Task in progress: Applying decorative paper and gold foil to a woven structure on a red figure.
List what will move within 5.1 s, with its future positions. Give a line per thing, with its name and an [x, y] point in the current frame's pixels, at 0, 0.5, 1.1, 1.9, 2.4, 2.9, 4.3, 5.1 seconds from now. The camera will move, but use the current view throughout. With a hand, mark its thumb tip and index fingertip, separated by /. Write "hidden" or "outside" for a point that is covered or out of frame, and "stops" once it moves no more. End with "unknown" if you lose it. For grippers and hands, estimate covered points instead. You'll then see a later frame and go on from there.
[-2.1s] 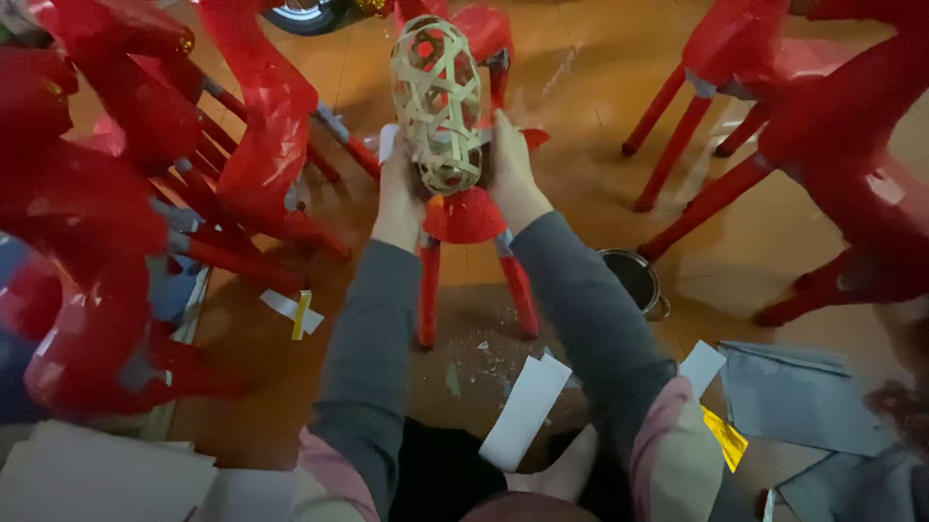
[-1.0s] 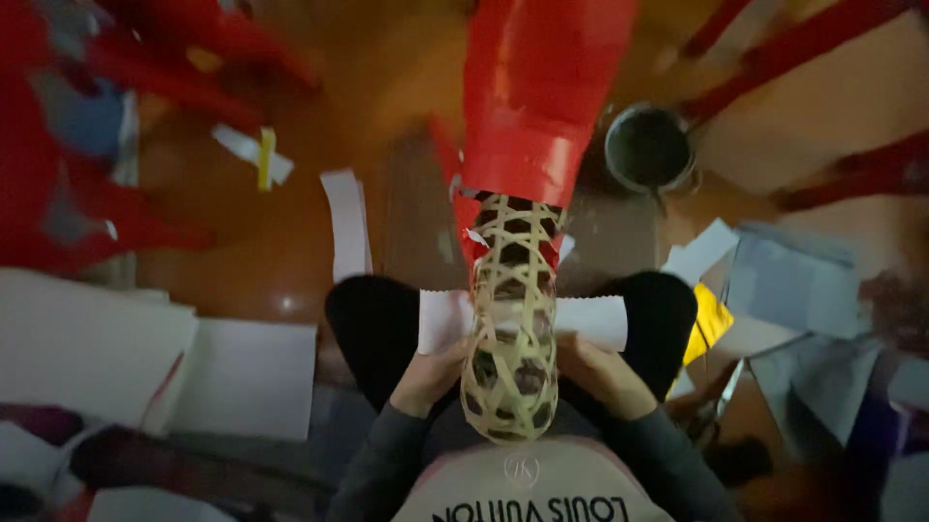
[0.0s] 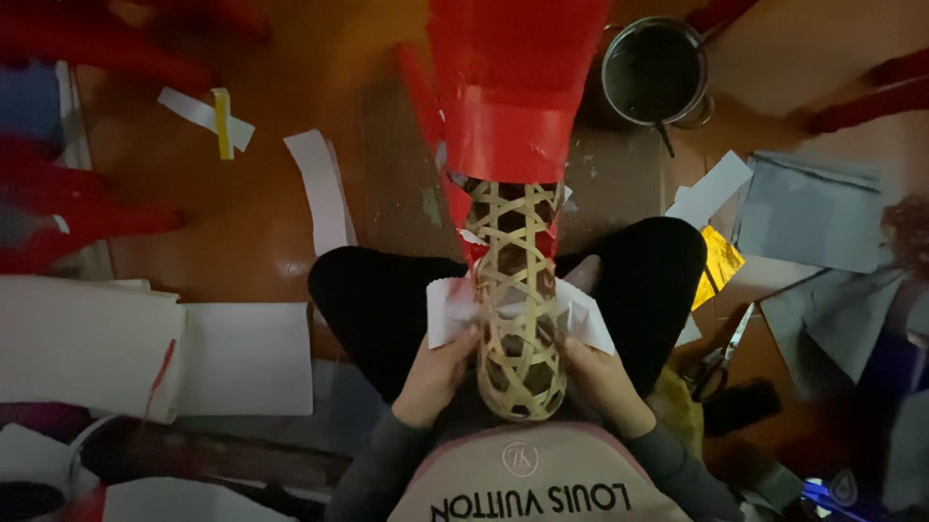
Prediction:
red paper horse with woven bamboo head: [508, 167] [513, 174] [505, 176] [505, 177] [498, 182] [498, 177] [526, 139] outside
white-backed red paper strip: [517, 307] [519, 305] [513, 300] [509, 299] [503, 298] [499, 298] [515, 262] hidden
left hand: [474, 331]/[470, 303] [484, 278]/[461, 282] [531, 318]/[486, 285] [497, 327]/[473, 264] [495, 317]/[465, 259] [451, 341]/[448, 252] [498, 219]/[492, 196] [442, 156]/[409, 120]
right hand: [568, 338]/[545, 308] [543, 330]/[547, 303] [550, 310]/[529, 290] [515, 337]/[540, 271] [527, 329]/[549, 271] [544, 306]/[551, 273] [569, 290]/[561, 275] unknown

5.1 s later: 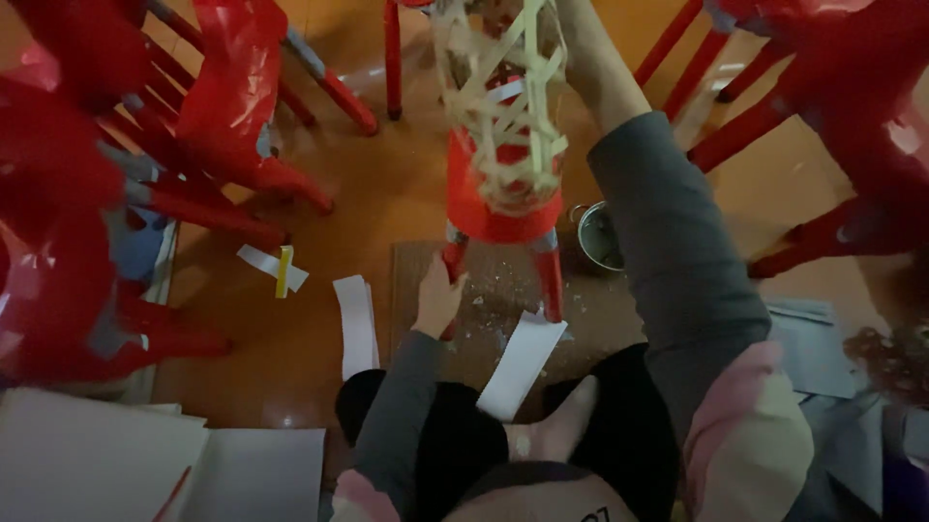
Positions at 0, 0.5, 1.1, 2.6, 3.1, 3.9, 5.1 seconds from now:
red paper horse with woven bamboo head: [502, 160] [510, 169] [515, 161] [516, 161] [506, 187] stops
white-backed red paper strip: [520, 367] [520, 367] [520, 367] [520, 367] [520, 367] [540, 375] [468, 342]
thin glue brush: [638, 279] [638, 279] [638, 279] [638, 279] [638, 279] [655, 276] [509, 337]
left hand: [464, 271]/[441, 250] [467, 283]/[449, 261] [446, 222]/[432, 197] [435, 130]/[465, 101] [412, 279]/[418, 277] [511, 404]/[499, 399] [461, 355]/[464, 365]
right hand: [564, 11]/outside [529, 286]/[539, 251] [568, 203]/[564, 197] [538, 190]/[543, 166] [605, 251]/[616, 237] [644, 294]/[644, 296] [538, 372]/[523, 357]

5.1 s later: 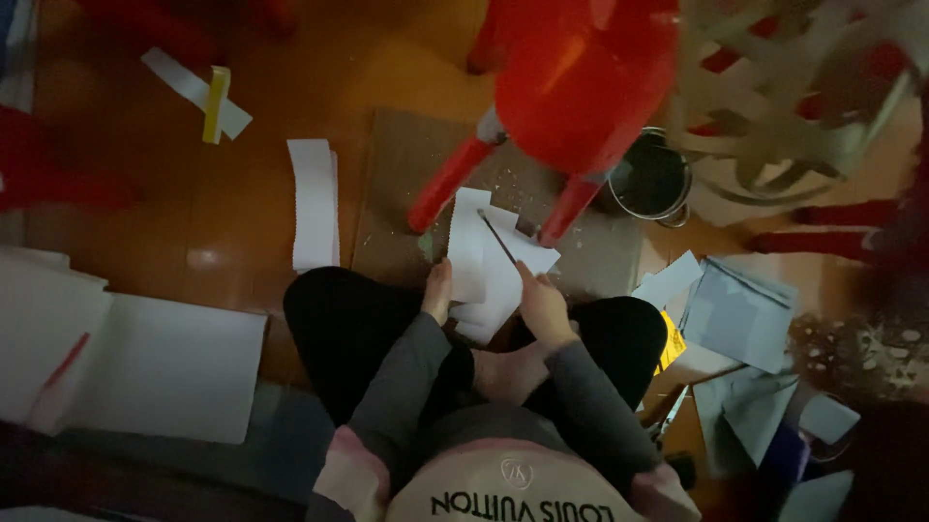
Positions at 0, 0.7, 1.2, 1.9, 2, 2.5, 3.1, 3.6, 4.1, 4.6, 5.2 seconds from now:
red paper horse with woven bamboo head: [595, 73] [595, 73] [595, 73] [595, 73] [595, 73] [595, 73] outside outside outside [613, 12] [627, 31]
white-backed red paper strip: [469, 246] [468, 244] [463, 241] [475, 241] [474, 248] [489, 260] stops
thin glue brush: [502, 244] [478, 314] [504, 315] [537, 251] [619, 300] [747, 141] hidden hidden hidden hidden hidden
left hand: [449, 254]/[445, 262] [460, 261]/[450, 268] [458, 255]/[450, 267] [471, 259]/[464, 263] [464, 265]/[463, 281] [450, 192]/[435, 158] [499, 151]/[499, 98] [500, 150]/[491, 112] [516, 127]/[470, 80] outside [549, 23]/outside
right hand: [527, 289]/[514, 270] [509, 362]/[501, 347] [525, 352]/[528, 353] [552, 302]/[555, 274] [601, 313]/[615, 281] [729, 121]/[753, 94] unknown

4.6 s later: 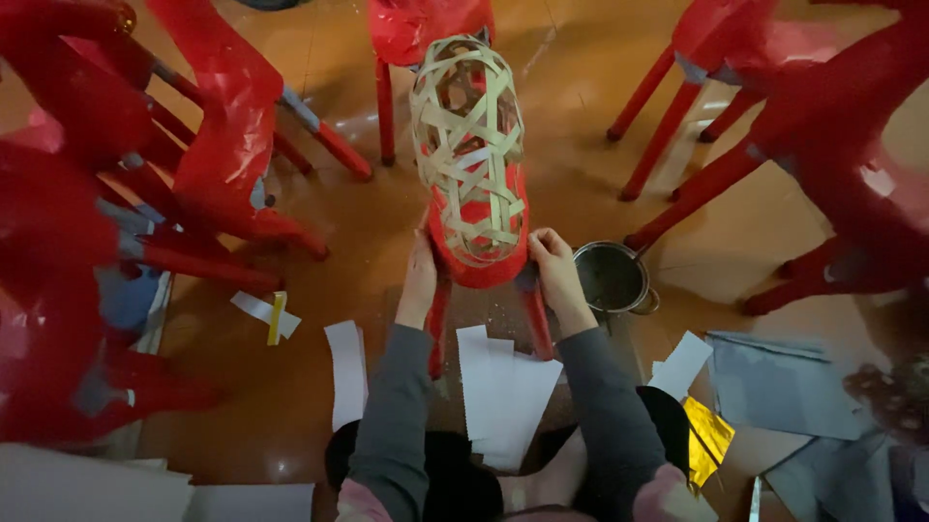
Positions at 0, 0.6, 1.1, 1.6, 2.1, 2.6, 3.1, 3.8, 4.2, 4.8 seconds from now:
red paper horse with woven bamboo head: [476, 203] [489, 209] [483, 204] [495, 220] [499, 219] [492, 215] [483, 216] [497, 224] stops
white-backed red paper strip: [475, 383] [475, 383] [475, 383] [475, 383] [475, 383] [475, 383] [475, 383] [488, 378] [488, 368] [488, 394]
left hand: [419, 214]/[442, 201] [428, 224]/[444, 203] [414, 247]/[414, 226] [454, 308]/[443, 281] [455, 306]/[445, 283] [451, 311]/[436, 284] [446, 313]/[431, 281] [501, 429]/[476, 419] [488, 411]/[479, 412] [448, 404]/[464, 401]
right hand: [529, 237]/[526, 240] [523, 241]/[525, 218] [546, 277]/[553, 251] [524, 275]/[542, 242] [526, 276]/[534, 238] [521, 271]/[537, 236] [510, 287]/[531, 249] [516, 441]/[522, 440] [525, 419]/[526, 421] [517, 353]/[498, 359]

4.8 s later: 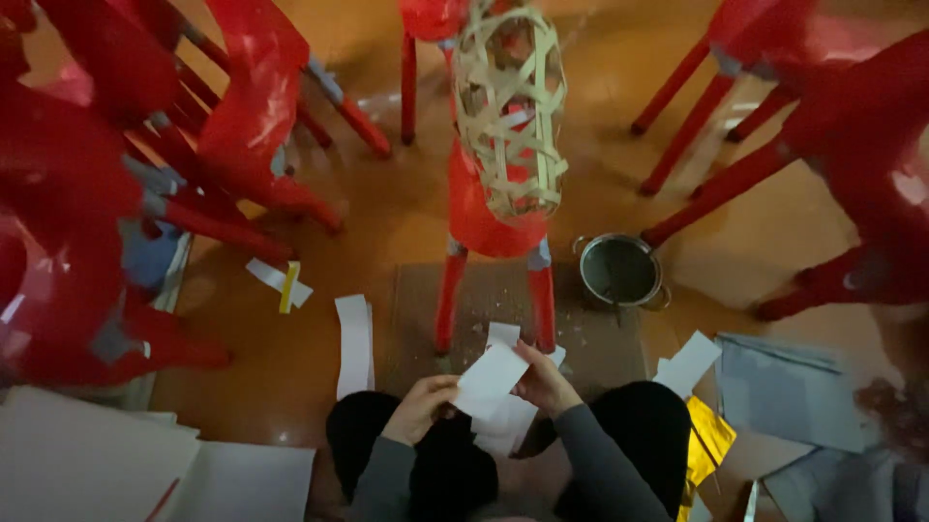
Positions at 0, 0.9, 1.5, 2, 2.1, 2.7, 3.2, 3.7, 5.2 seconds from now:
red paper horse with woven bamboo head: [501, 174] [501, 174] [477, 166] [484, 176] [486, 176] [483, 176] [491, 168] [497, 172] [503, 192]
white-backed red paper strip: [489, 380] [494, 205] [495, 156] [485, 169] [491, 172] [507, 149] [521, 111] [560, 95] hidden
left hand: [449, 388]/[464, 385] [469, 237]/[500, 235] [403, 153]/[425, 131] [403, 139]/[421, 122] [406, 129]/[421, 129] [493, 102]/[479, 85] [502, 105]/[438, 46] [507, 103]/[441, 48] [467, 114]/[441, 16]
right hand: [521, 341]/[501, 346] [530, 166]/[495, 176] [550, 110]/[508, 111] [522, 116]/[488, 106] [525, 122]/[489, 106] [521, 121]/[492, 114] [576, 77]/[535, 78] [523, 75]/[549, 54] [599, 32]/[571, 6]

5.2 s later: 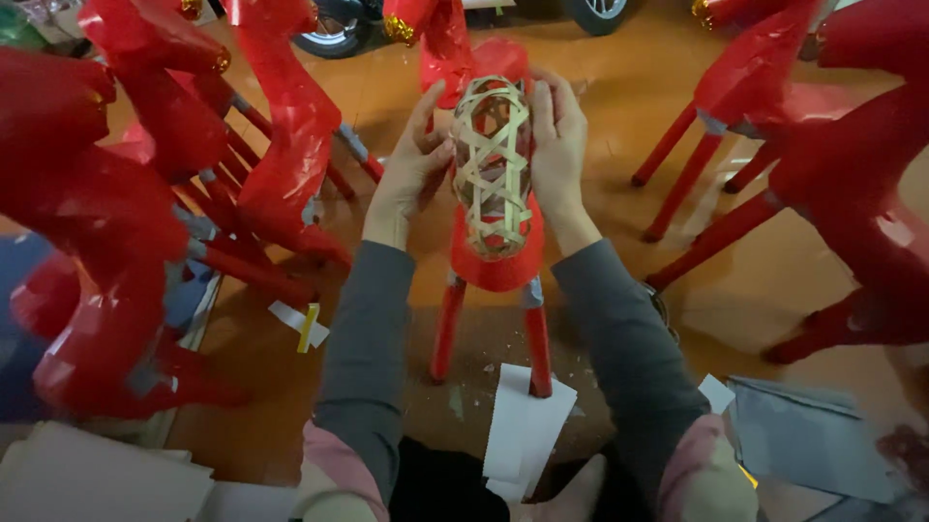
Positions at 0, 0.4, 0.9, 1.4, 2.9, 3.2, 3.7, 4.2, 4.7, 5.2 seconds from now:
red paper horse with woven bamboo head: [495, 218] [495, 216] [489, 211] [493, 222] [494, 236] [493, 238] [496, 229] stops
gold foil piece: [721, 462] [721, 462] [721, 462] [721, 462] [721, 462] [721, 462] [721, 462] [731, 476] [606, 367] [494, 353]
left hand: [458, 150]/[440, 86] [456, 152]/[438, 78] [420, 171]/[432, 111] [469, 307]/[459, 279] [457, 345]/[437, 324] [457, 346]/[432, 320] [455, 424]/[442, 406] [505, 454]/[504, 444] [566, 425]/[576, 393] [461, 344]/[463, 334]
right hand: [540, 87]/[523, 73] [532, 92]/[522, 73] [510, 99]/[505, 88] [495, 131]/[495, 135] [537, 343]/[542, 314] [536, 342]/[551, 308] [732, 492]/[734, 501] [718, 515]/outside [623, 424]/[626, 414] [568, 333]/[557, 324]

